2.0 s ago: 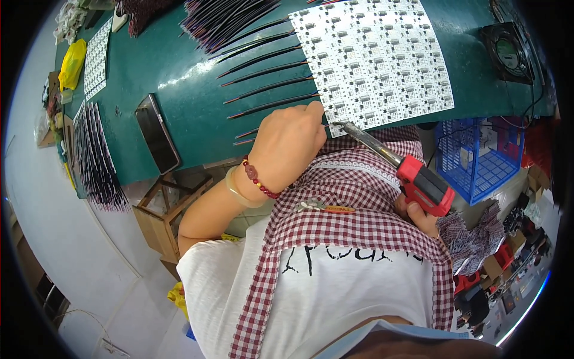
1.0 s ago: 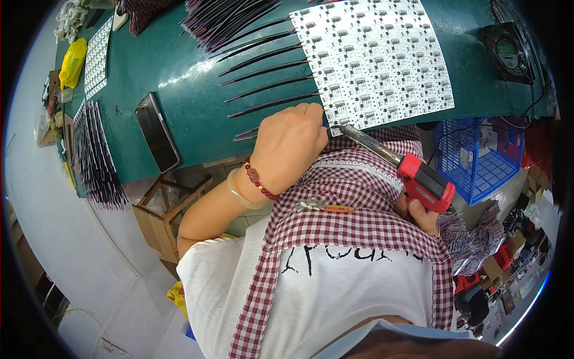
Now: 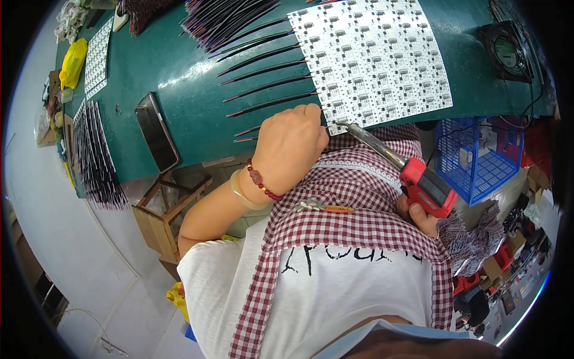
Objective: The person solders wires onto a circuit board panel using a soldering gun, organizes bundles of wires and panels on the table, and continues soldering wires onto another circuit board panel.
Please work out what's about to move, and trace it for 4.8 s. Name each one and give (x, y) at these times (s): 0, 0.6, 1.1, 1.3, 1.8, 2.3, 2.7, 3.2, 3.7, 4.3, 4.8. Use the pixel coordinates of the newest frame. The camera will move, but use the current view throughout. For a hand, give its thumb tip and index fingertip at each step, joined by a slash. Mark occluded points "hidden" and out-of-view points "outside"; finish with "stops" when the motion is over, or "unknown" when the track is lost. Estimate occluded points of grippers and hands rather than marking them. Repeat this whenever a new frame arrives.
red soldering gun: (414, 176) (459, 155) (501, 172) (507, 162) (504, 156) (469, 87) (397, 47) (398, 56) (402, 59) (409, 64) (410, 73)
small bunch of black wires with red tips: hidden hidden hidden outside outside (262, 21) (272, 21) (283, 21) (289, 20) (293, 20) (297, 21)
single black wire: (282, 132) (287, 162) stops
left hand: (317, 128)/(309, 127) (314, 118)/(307, 112) outside outside outside (273, 23)/(268, 21) (280, 24)/(269, 26) (290, 26)/(276, 30) (298, 25)/(281, 27) (301, 26)/(286, 28) (303, 24)/(291, 26)
right hand: (410, 206)/(402, 199) (457, 188)/(439, 158) (492, 196)/(485, 166) (498, 186)/(490, 158) (494, 183)/(484, 153) (478, 124)/(450, 100) (404, 85)/(388, 78) (400, 92)/(391, 91) (401, 101)/(401, 106) (407, 107)/(408, 106) (409, 114)/(406, 113)

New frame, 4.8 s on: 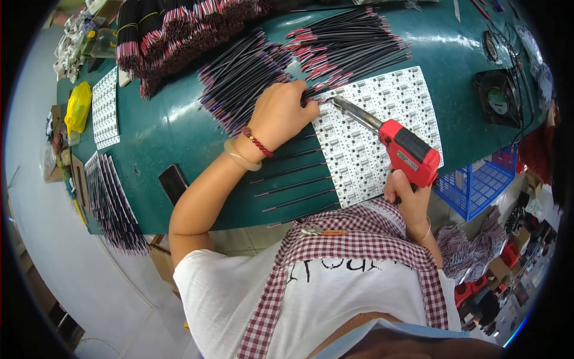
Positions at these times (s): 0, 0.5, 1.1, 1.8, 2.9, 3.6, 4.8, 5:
red soldering gun: (394, 138) (395, 140) (403, 140) (407, 142) (408, 150) (397, 155) (414, 163) (408, 160)
small bunch of black wires with red tips: (304, 97) (308, 98) (311, 99) (313, 99) (317, 99) (318, 99) (315, 125) (316, 124)
left hand: (309, 101)/(299, 101) (312, 102)/(301, 101) (314, 105)/(302, 101) (316, 106)/(304, 104) (320, 107)/(308, 102) (321, 106)/(310, 102) (324, 126)/(313, 121) (323, 125)/(311, 121)
right hand: (392, 171)/(391, 170) (395, 173)/(390, 162) (404, 170)/(394, 162) (409, 172)/(398, 160) (405, 180)/(395, 169) (391, 185)/(388, 187) (412, 192)/(403, 174) (406, 190)/(398, 173)

